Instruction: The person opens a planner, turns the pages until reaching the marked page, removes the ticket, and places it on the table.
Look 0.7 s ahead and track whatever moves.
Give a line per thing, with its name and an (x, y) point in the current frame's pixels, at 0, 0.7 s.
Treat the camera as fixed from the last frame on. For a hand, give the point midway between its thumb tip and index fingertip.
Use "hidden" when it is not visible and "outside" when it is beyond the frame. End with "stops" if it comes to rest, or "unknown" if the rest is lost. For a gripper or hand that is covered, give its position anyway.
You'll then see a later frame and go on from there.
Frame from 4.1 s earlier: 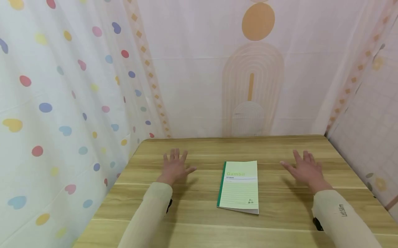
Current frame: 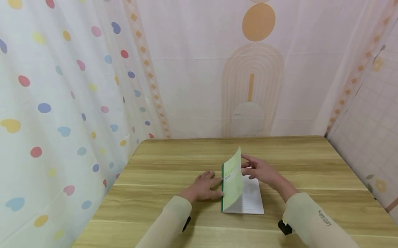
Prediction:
left hand: (214, 184) (209, 155)
right hand: (231, 162) (218, 165)

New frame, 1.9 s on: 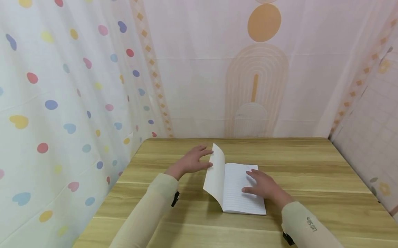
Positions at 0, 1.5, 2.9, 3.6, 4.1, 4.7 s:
green-covered lined notebook: (234, 187) (233, 194) stops
left hand: (203, 158) (194, 185) stops
right hand: (235, 181) (247, 191) (250, 179) (249, 180) (247, 171) (239, 161)

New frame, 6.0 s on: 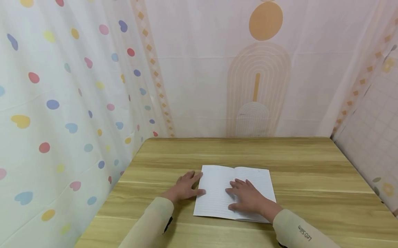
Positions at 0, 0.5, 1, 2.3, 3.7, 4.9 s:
right hand: (219, 197) (240, 184) (253, 177) (240, 167) (220, 202) (254, 179)

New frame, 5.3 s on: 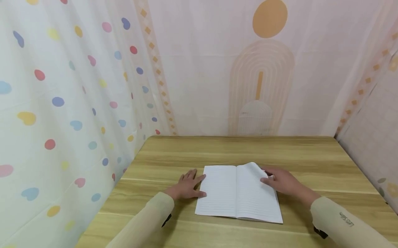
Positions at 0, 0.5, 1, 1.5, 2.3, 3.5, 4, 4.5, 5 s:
right hand: (250, 173) (237, 162) (227, 174) (222, 192) (235, 187) (251, 172) (247, 159) (237, 159) (224, 177)

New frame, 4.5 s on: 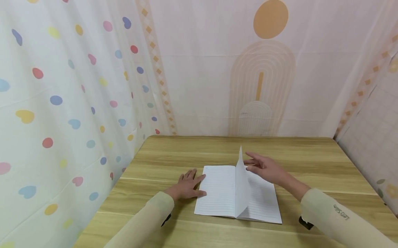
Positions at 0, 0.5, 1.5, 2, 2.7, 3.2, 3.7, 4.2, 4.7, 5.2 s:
right hand: (237, 159) (223, 177) (226, 191) (252, 178) (255, 178) (252, 170) (252, 161) (246, 156) (232, 166) (223, 191)

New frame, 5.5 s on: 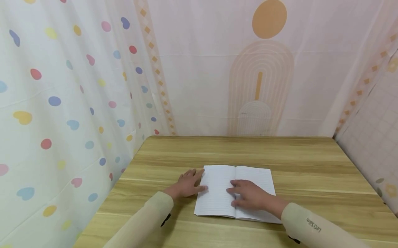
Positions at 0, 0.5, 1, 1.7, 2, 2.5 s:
right hand: (221, 195) (240, 184) (255, 176) (252, 176) (251, 171) (236, 169)

